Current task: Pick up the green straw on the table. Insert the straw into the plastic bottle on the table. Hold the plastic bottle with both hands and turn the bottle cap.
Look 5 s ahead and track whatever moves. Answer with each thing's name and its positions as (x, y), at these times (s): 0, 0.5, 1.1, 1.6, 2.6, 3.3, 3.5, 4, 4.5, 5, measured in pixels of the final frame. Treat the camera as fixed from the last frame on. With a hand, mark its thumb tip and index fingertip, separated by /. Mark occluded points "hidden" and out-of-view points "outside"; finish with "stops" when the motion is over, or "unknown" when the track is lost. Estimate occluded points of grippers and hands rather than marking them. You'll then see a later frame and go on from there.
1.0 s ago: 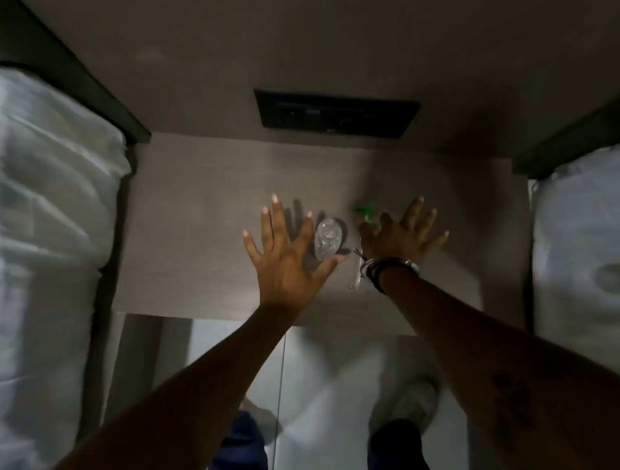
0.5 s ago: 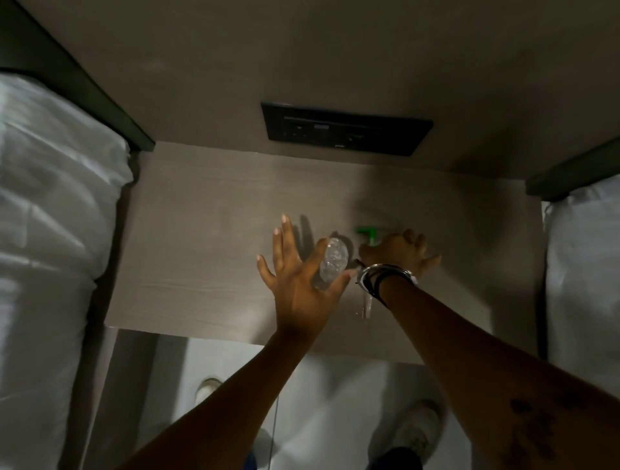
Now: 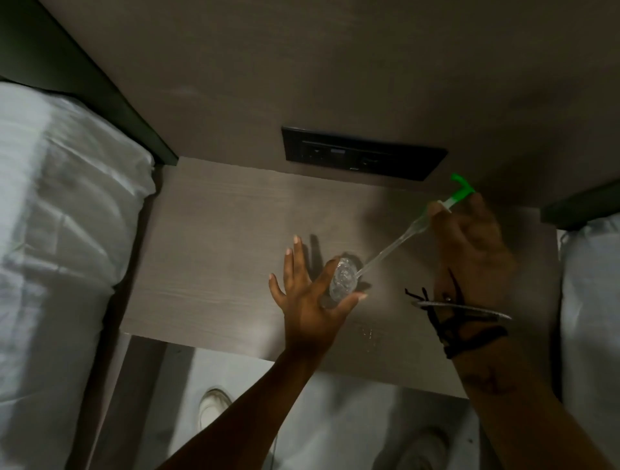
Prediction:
green pump cap with clear straw tube: (426, 219) (410, 229) (343, 277) (341, 280) (348, 276) (342, 266) (346, 269) (348, 266) (347, 270) (346, 274)
left hand: (361, 290)/(338, 255) (362, 293)/(339, 257) (356, 291)/(339, 264) (354, 289)/(343, 269) (356, 294)/(341, 262) (351, 295)/(337, 266) (353, 293)/(339, 265) (354, 294)/(341, 257) stops
right hand: (437, 202)/(442, 203) (408, 229)/(422, 215) (341, 286)/(348, 267) (341, 285)/(338, 263) (348, 278)/(334, 258) (327, 277)/(348, 262) (335, 287)/(338, 257) (334, 281)/(345, 263) (324, 293)/(350, 249) (340, 285)/(347, 264)

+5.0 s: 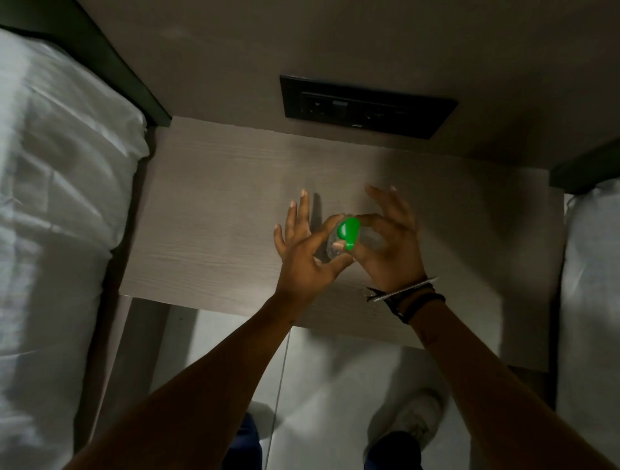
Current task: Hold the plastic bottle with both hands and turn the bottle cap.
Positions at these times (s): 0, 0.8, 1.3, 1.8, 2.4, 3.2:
green pump cap with clear straw tube: (349, 232) (348, 225) (349, 227) (350, 225) (347, 226) (342, 218)
small clear plastic bottle: (338, 243) (337, 244) (338, 242) (336, 243) (333, 235) (324, 225)
left hand: (357, 250)/(344, 218) (353, 251)/(342, 215) (351, 250)/(341, 217) (354, 251)/(345, 229) (351, 252)/(351, 211) (327, 249)/(344, 227)
right hand: (342, 243)/(350, 221) (332, 243)/(342, 216) (322, 248)/(343, 218) (331, 239)/(340, 214) (352, 239)/(359, 208) (331, 219)/(345, 232)

